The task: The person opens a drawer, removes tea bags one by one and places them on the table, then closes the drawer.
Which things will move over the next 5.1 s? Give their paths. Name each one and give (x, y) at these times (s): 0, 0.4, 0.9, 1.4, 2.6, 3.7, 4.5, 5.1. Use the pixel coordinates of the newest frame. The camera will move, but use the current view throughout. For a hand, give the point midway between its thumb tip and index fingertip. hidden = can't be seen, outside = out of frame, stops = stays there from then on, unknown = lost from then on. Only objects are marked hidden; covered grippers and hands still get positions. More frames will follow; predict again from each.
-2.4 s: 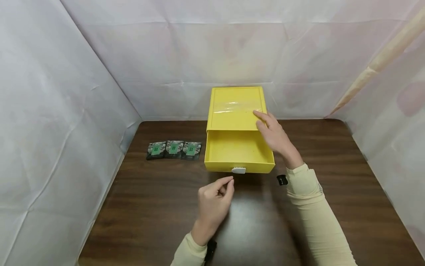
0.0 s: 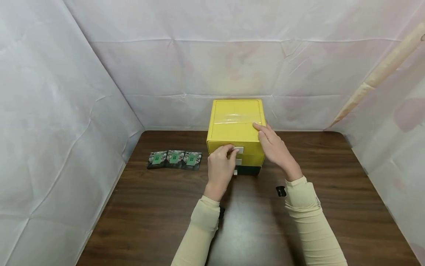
yellow drawer with white tab: (242, 160) (242, 160) (242, 162) (237, 168) (239, 185) stops
green and yellow tea bag: hidden hidden hidden hidden (245, 162) (251, 166) (239, 170) (226, 175)
left hand: (236, 149) (234, 157) (237, 162) (237, 173) (244, 178) (246, 170) (244, 175) (226, 176)

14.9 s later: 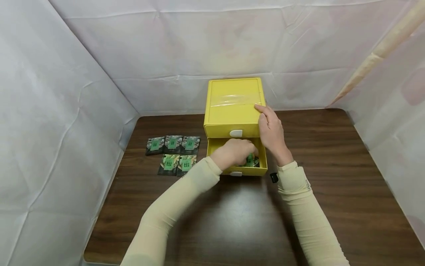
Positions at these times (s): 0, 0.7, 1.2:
left hand: (251, 158) (249, 157) (242, 155)

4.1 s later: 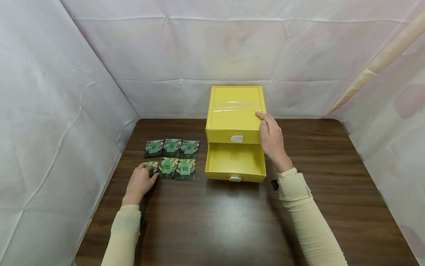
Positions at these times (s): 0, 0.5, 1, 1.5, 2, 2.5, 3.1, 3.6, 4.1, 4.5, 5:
yellow drawer with white tab: (235, 168) (235, 168) (235, 168) (235, 168) (235, 168) (235, 168) (236, 165) (236, 156) (236, 149) stops
left hand: (153, 172) (152, 170) (153, 169) (158, 171) (188, 172) (220, 181) (232, 180) (232, 164) (232, 155) (231, 158) (234, 167)

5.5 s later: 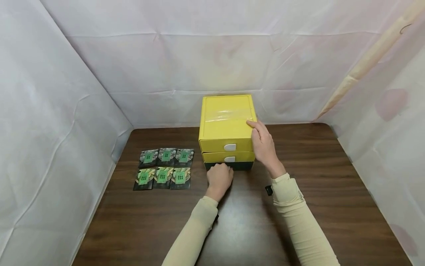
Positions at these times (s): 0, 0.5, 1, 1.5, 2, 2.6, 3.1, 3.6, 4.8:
dark green drawer: (234, 166) (231, 172) (229, 178) stops
red and black tea bag: hidden (216, 181) (216, 181) (216, 181) (216, 181) (222, 184) (223, 181) (225, 181) (210, 173)
left hand: (228, 174) (230, 185) (230, 198) (231, 205) (228, 196) (221, 187) (224, 187) (228, 184) (212, 171)

